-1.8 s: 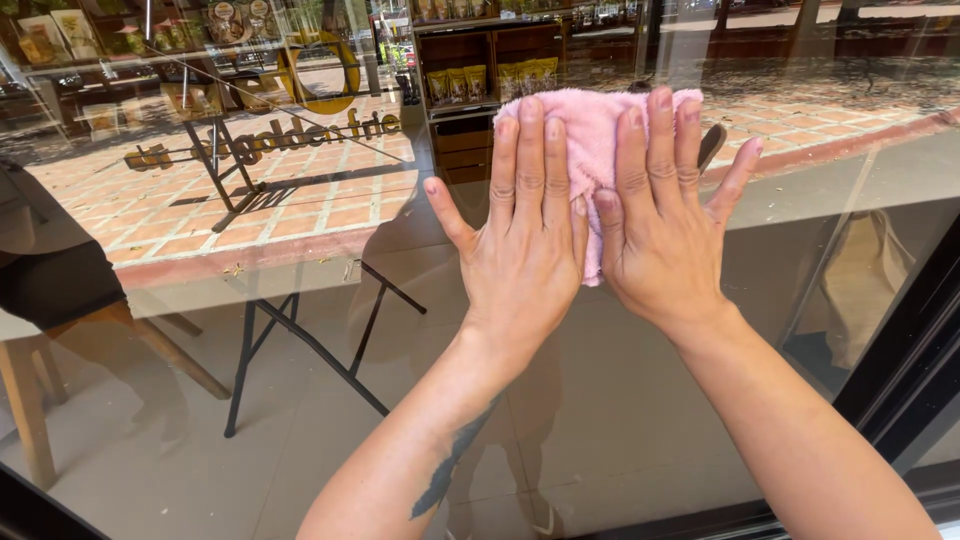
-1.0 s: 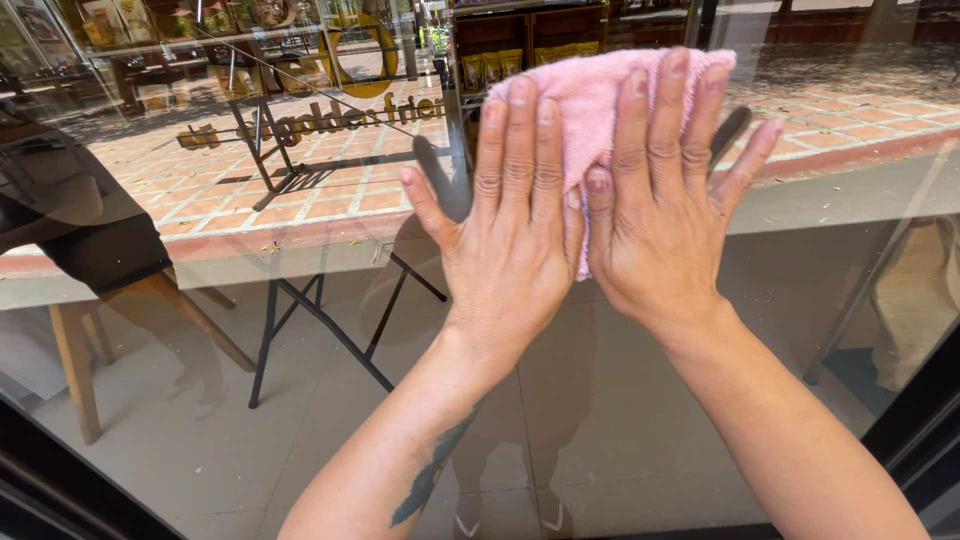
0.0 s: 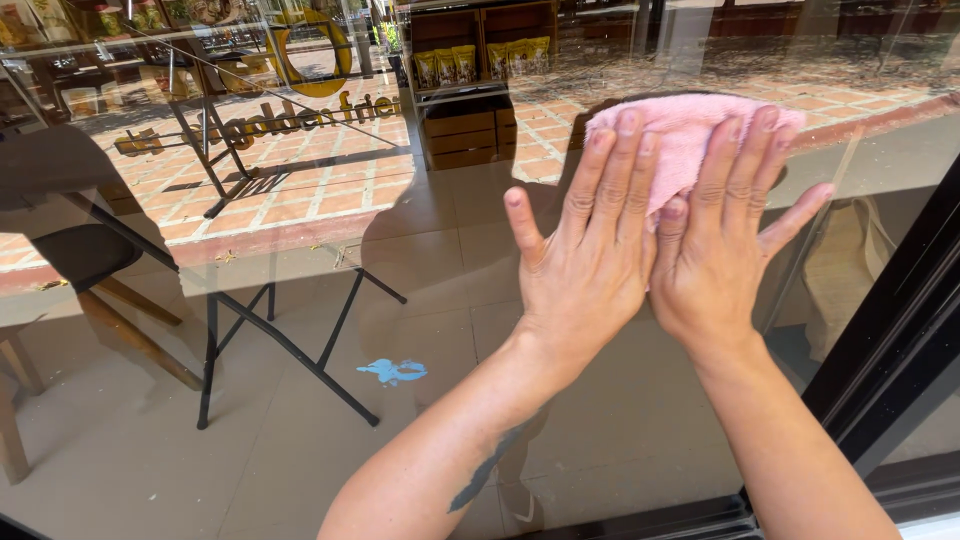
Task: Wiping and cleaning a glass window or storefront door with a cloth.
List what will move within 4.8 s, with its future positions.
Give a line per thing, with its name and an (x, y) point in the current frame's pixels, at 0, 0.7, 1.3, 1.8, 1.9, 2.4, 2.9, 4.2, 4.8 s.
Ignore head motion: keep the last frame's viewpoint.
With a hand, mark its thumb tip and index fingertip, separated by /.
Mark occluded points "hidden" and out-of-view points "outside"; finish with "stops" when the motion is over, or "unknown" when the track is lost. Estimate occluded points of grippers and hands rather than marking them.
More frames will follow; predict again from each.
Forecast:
pink cleaning cloth: (684, 158) (474, 195) (780, 60) (829, 139) (794, 156) (570, 146) (652, 84) (593, 136) (655, 74)
left hand: (659, 207)/(642, 135) (474, 240)/(416, 175) (756, 109)/(735, 13) (809, 190)/(810, 103) (775, 208)/(770, 127) (557, 204)/(520, 126) (641, 138)/(603, 41) (577, 196)/(544, 112) (647, 131)/(607, 36)
right hand: (670, 197)/(730, 124) (473, 232)/(500, 158) (771, 105)/(842, 7) (807, 190)/(884, 118) (767, 205)/(841, 136) (556, 191)/(594, 113) (644, 127)/(688, 32) (580, 184)/(625, 95) (653, 121)/(704, 25)

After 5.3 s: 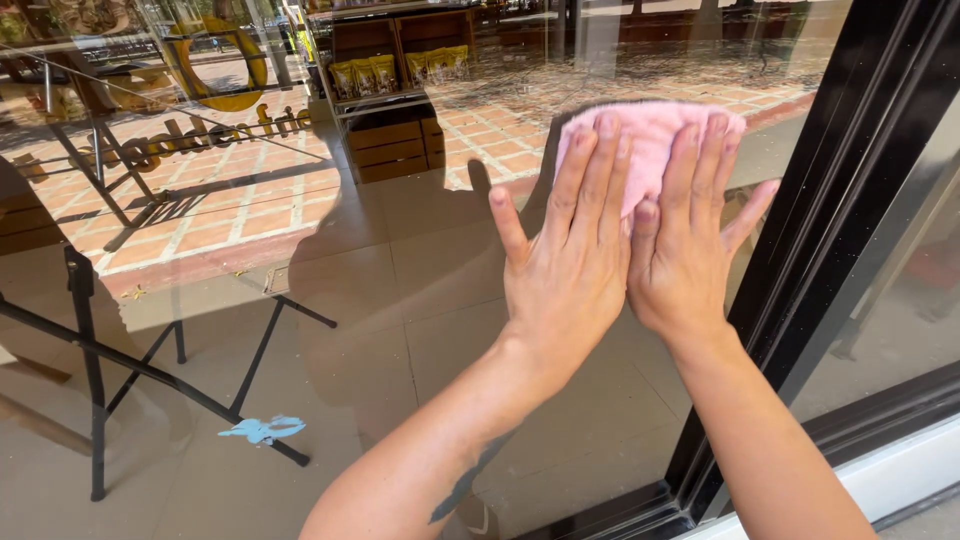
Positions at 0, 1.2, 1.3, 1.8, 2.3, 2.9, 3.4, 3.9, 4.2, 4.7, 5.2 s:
pink cleaning cloth: (650, 162) (325, 287) (293, 293) (124, 253) (145, 349) (94, 424) outside (91, 433) outside outside outside
left hand: (632, 211)/(612, 133) (325, 338)/(258, 283) (296, 345)/(222, 292) (145, 314)/(23, 255) (158, 388)/(50, 338) (102, 455)/(3, 415) outside (101, 465)/outside (1, 385)/outside (11, 465)/outside outside
right hand: (642, 199)/(689, 133) (322, 327)/(344, 254) (292, 334)/(314, 256) (127, 304)/(143, 204) (161, 380)/(149, 306) (136, 454)/(85, 404) outside (121, 462)/(84, 405) outside (20, 467)/outside outside

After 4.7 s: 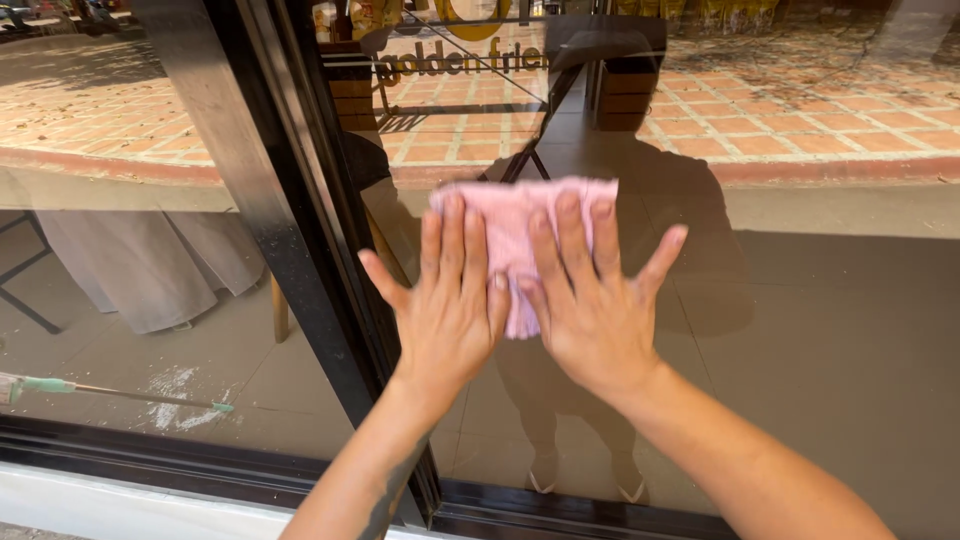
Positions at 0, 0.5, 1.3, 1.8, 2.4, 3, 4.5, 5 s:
pink cleaning cloth: (522, 234) (484, 117) (530, 256) (579, 225) (674, 109) (662, 239) (761, 276) (870, 91)
left hand: (506, 271)/(469, 208) (458, 164)/(419, 78) (517, 285)/(482, 228) (557, 268)/(528, 201) (641, 159)/(620, 67) (640, 277)/(620, 208) (738, 308)/(730, 242) (835, 133)/(834, 36)
right hand: (517, 274)/(540, 209) (477, 164)/(503, 73) (540, 285)/(547, 229) (576, 259)/(605, 196) (667, 151)/(718, 64) (654, 268)/(691, 208) (741, 304)/(791, 252) (842, 131)/(929, 40)

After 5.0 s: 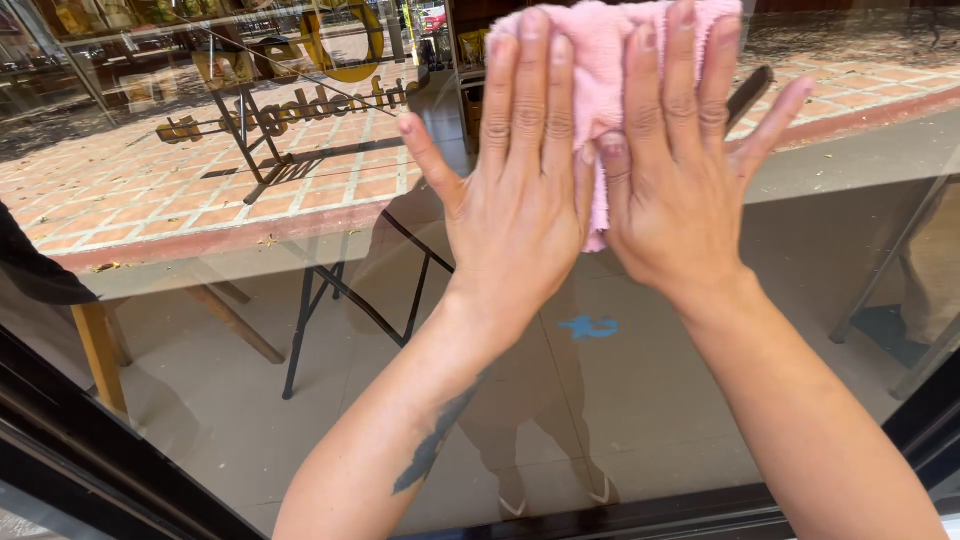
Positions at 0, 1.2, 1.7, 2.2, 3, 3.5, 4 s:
pink cleaning cloth: (606, 87) (715, 179) (783, 51) (748, 281) (882, 166) (926, 156) (942, 158)
left hand: (590, 129)/(558, 41) (699, 232)/(677, 153) (758, 96)/(742, 4) (733, 315)/(727, 252) (853, 221)/(873, 125) (901, 203)/(925, 115) (912, 210)/(948, 114)
right hand: (598, 126)/(638, 37) (698, 218)/(745, 146) (780, 78)/outside (733, 311)/(776, 257) (851, 216)/(930, 140) (905, 177)/outside (913, 202)/outside

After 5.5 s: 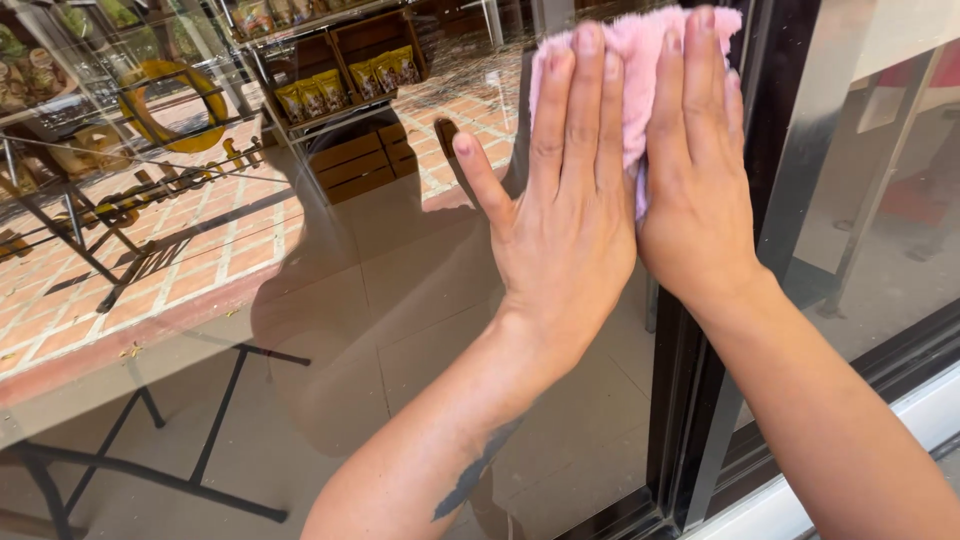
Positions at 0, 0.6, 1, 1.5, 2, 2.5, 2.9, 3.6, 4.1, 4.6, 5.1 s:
pink cleaning cloth: (636, 90) (590, 254) (480, 272) (277, 355) (18, 474) outside outside outside outside outside outside
left hand: (623, 141)/(604, 48) (577, 301)/(554, 226) (469, 325)/(429, 259) (284, 405)/(198, 360) (47, 511)/outside outside outside outside outside outside outside
right hand: (628, 134)/(667, 46) (593, 305)/(608, 246) (491, 326)/(495, 258) (308, 409)/(282, 339) (53, 537)/outside outside outside outside outside outside outside

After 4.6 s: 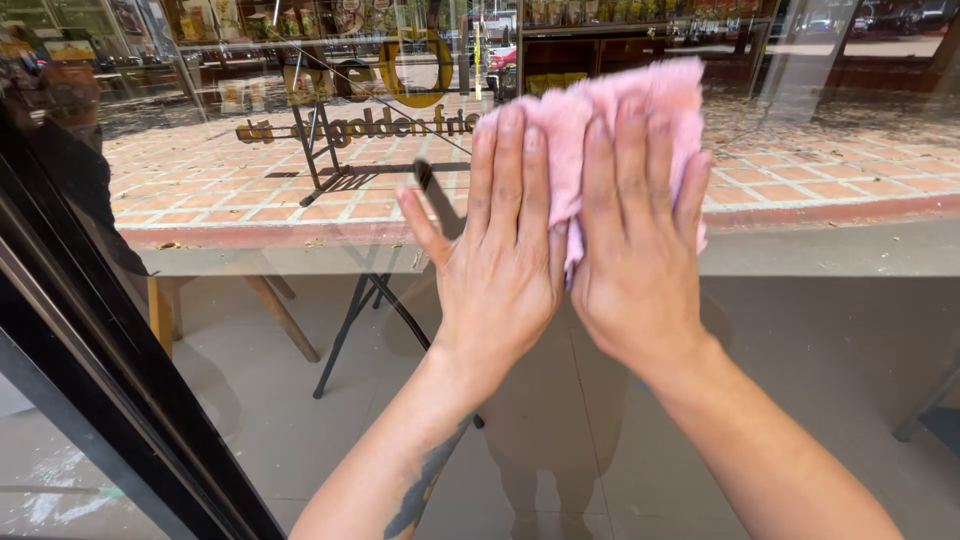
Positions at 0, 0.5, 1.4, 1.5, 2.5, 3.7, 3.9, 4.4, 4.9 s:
pink cleaning cloth: (585, 154) (559, 195) (497, 142) (490, 141) (522, 140) (576, 144) (521, 143) (413, 137) (334, 137)
left hand: (560, 210)/(530, 128) (542, 250)/(510, 172) (474, 196)/(444, 117) (468, 194)/(436, 115) (504, 186)/(470, 103) (545, 189)/(525, 107) (492, 193)/(464, 108) (388, 193)/(343, 114) (324, 192)/(263, 113)
right hand: (568, 217)/(602, 124) (553, 260)/(575, 173) (495, 204)/(511, 117) (495, 204)/(504, 114) (525, 191)/(543, 112) (569, 205)/(603, 115) (514, 202)/(543, 113) (417, 197)/(424, 105) (340, 196)/(341, 106)

